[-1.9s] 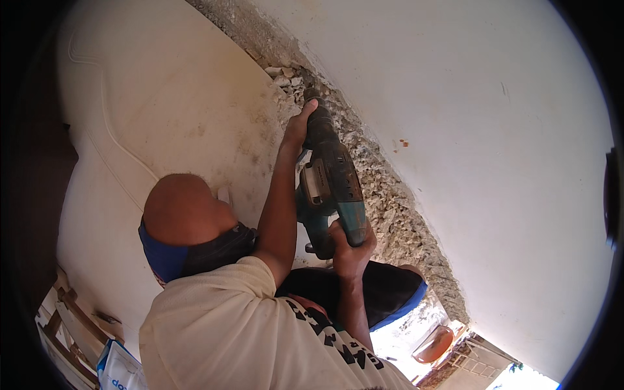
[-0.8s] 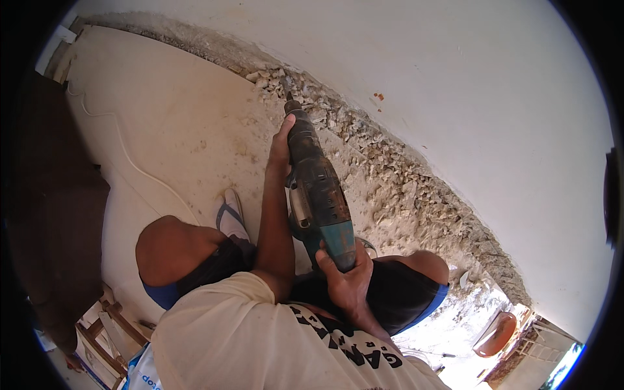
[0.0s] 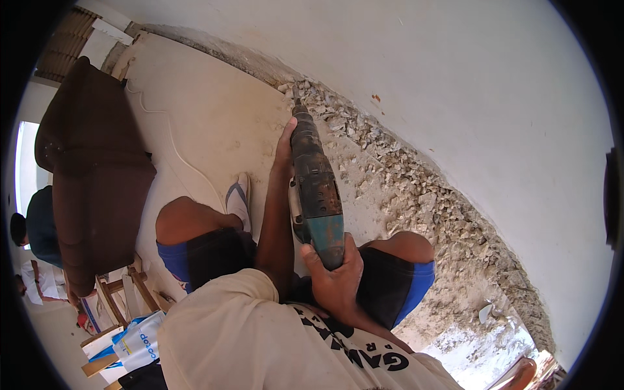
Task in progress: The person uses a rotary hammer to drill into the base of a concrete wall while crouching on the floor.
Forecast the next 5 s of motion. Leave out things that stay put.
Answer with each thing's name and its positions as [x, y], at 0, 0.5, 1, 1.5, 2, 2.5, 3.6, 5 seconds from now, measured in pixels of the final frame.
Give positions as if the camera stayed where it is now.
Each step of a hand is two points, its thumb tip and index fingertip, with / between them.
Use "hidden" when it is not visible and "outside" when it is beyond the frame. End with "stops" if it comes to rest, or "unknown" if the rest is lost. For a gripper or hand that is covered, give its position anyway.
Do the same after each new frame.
teal and black rotary hammer: [315, 185] [303, 174] [278, 149] [269, 155] [268, 151] [265, 144] [281, 142] [294, 126]
left hand: [292, 118]/[308, 125] [291, 115]/[305, 121] [276, 99]/[291, 104] [272, 106]/[287, 110] [273, 103]/[287, 108] [270, 103]/[286, 107] [276, 97]/[291, 101] [286, 88]/[301, 96]
right hand: [306, 247]/[319, 246] [290, 224]/[305, 227] [253, 198]/[270, 195] [244, 216]/[261, 201] [238, 207]/[260, 194] [238, 206]/[258, 183] [264, 223]/[284, 193] [290, 161]/[300, 159]

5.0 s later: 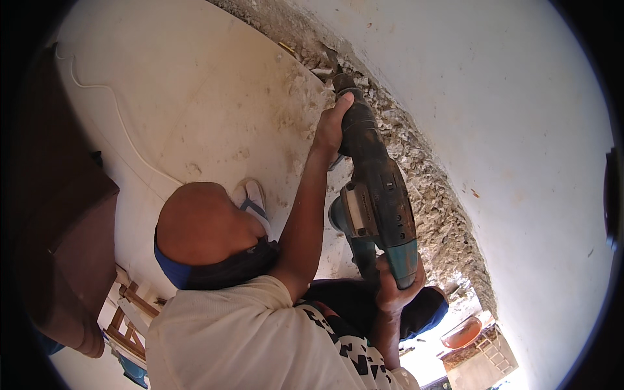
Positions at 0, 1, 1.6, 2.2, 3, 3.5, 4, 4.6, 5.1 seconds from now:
teal and black rotary hammer: [375, 190] [388, 175] [392, 184] [387, 173] [392, 183] [389, 169] [396, 175] [394, 175] [393, 167]
left hand: [345, 90]/[362, 104] [360, 82]/[363, 102] [359, 83]/[359, 110] [361, 78]/[358, 102] [364, 82]/[362, 116] [353, 90]/[364, 105] [357, 90]/[367, 109] [356, 85]/[364, 106] [356, 83]/[364, 101]
right hand: [386, 262]/[393, 255] [417, 248]/[409, 242] [414, 248]/[410, 238] [416, 238]/[412, 231] [416, 248]/[413, 239] [415, 230]/[414, 224] [423, 237]/[421, 229] [423, 230]/[422, 223] [422, 227]/[420, 221]

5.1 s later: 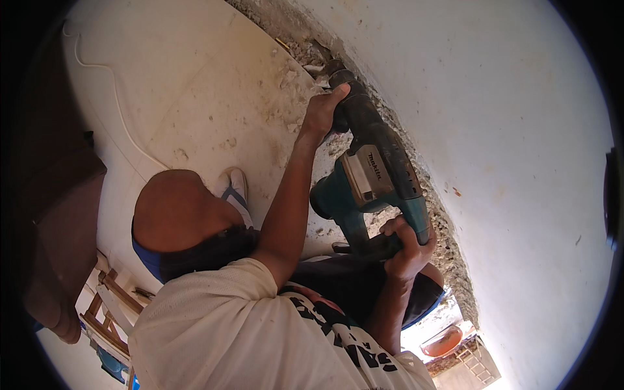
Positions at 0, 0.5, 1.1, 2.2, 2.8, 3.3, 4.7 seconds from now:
teal and black rotary hammer: [375, 166] [377, 166] [378, 162] [377, 160] [371, 160] [344, 169] [335, 210]
left hand: [346, 85]/[352, 104] [348, 86]/[353, 106] [349, 82]/[343, 109] [347, 81]/[349, 105] [344, 80]/[347, 102] [320, 82]/[334, 96] [328, 120]/[344, 126]
right hand: [401, 225]/[400, 220] [404, 223]/[402, 218] [409, 222]/[407, 215] [407, 214]/[406, 205] [400, 212]/[398, 207] [353, 222]/[355, 220] [319, 285]/[334, 279]

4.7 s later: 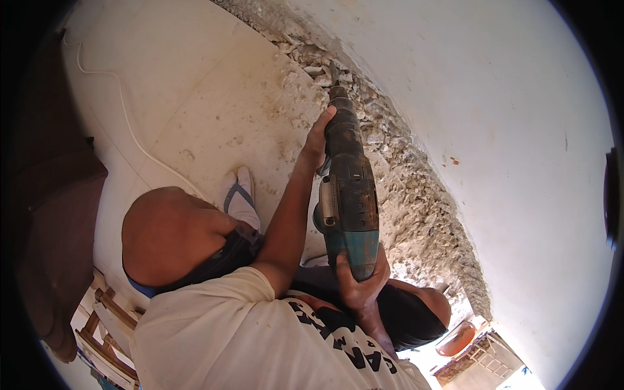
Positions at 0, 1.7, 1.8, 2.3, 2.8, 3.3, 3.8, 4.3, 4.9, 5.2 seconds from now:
teal and black rotary hammer: [347, 185] [358, 156] [358, 154] [362, 154] [363, 152] [363, 158] [360, 159] [356, 158] [343, 161] [298, 150]
left hand: [331, 109]/[345, 115] [329, 86]/[341, 93] [329, 86]/[341, 93] [333, 85]/[346, 98] [336, 85]/[348, 103] [338, 87]/[346, 106] [337, 89]/[341, 109] [334, 88]/[335, 110] [322, 85]/[333, 99] [283, 78]/[305, 84]
right hand: [342, 259]/[356, 251] [373, 213]/[379, 210] [373, 212]/[379, 210] [381, 207]/[383, 203] [384, 206]/[382, 201] [384, 210]/[382, 204] [380, 211]/[377, 204] [376, 211]/[375, 206] [346, 219]/[357, 216] [282, 227]/[302, 211]

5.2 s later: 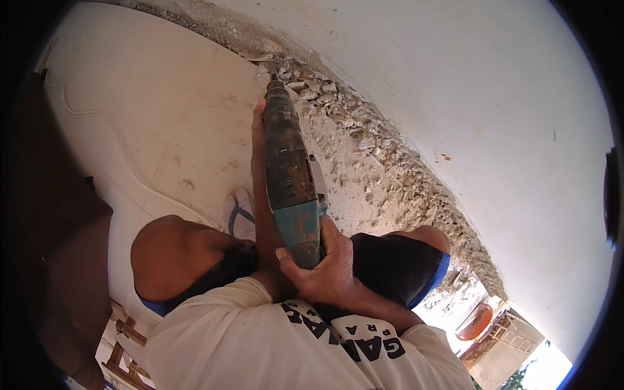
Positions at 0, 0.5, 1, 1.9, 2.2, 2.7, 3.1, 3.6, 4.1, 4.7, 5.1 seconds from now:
teal and black rotary hammer: [290, 171] [339, 195] [355, 208] [341, 193] [341, 192] [342, 186] [345, 181] [341, 180] [337, 179] [322, 189] [321, 200]
left hand: [265, 99]/[288, 101] [306, 109]/[321, 113] [326, 125]/[338, 131] [314, 122]/[328, 127] [313, 122]/[327, 126] [310, 114]/[327, 120] [311, 111]/[326, 118] [312, 110]/[326, 116] [310, 109]/[324, 114] [279, 111]/[305, 116] [288, 118]/[314, 126]
right hand: [284, 248]/[301, 230] [344, 273]/[355, 257] [365, 278]/[369, 268] [347, 260]/[355, 250] [344, 258]/[357, 246] [350, 256]/[363, 245] [356, 247]/[364, 241] [351, 240]/[362, 234] [346, 240]/[353, 235] [335, 264]/[348, 251] [329, 278]/[349, 244]

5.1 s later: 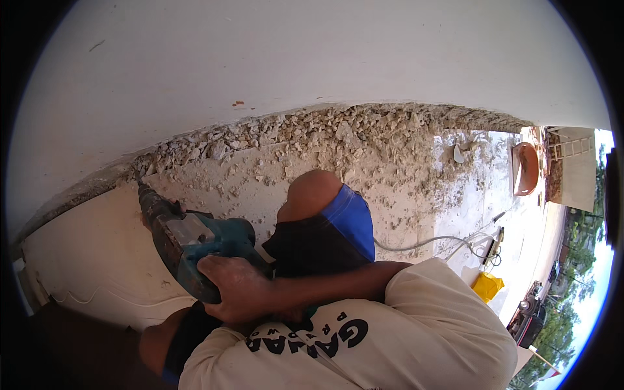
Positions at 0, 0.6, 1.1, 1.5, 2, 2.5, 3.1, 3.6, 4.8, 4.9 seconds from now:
teal and black rotary hammer: [187, 242] [181, 229] [173, 235] [161, 237] [157, 239] [154, 227] [152, 229] [152, 221] [150, 208] [150, 207]
left hand: [144, 207]/[161, 193] [136, 206]/[147, 190] [139, 201]/[149, 187] [130, 205]/[140, 189] [130, 205]/[139, 193] [127, 201]/[138, 187] [128, 200]/[138, 187] [123, 194]/[135, 182] [122, 179]/[141, 176] [121, 177]/[142, 175]
right hand: [208, 301]/[204, 266] [213, 281]/[217, 261] [205, 301]/[205, 277] [193, 295]/[188, 276] [188, 305]/[188, 269] [187, 292]/[184, 260] [184, 293]/[177, 260] [190, 270]/[181, 240] [164, 231]/[168, 227] [161, 228]/[165, 224]

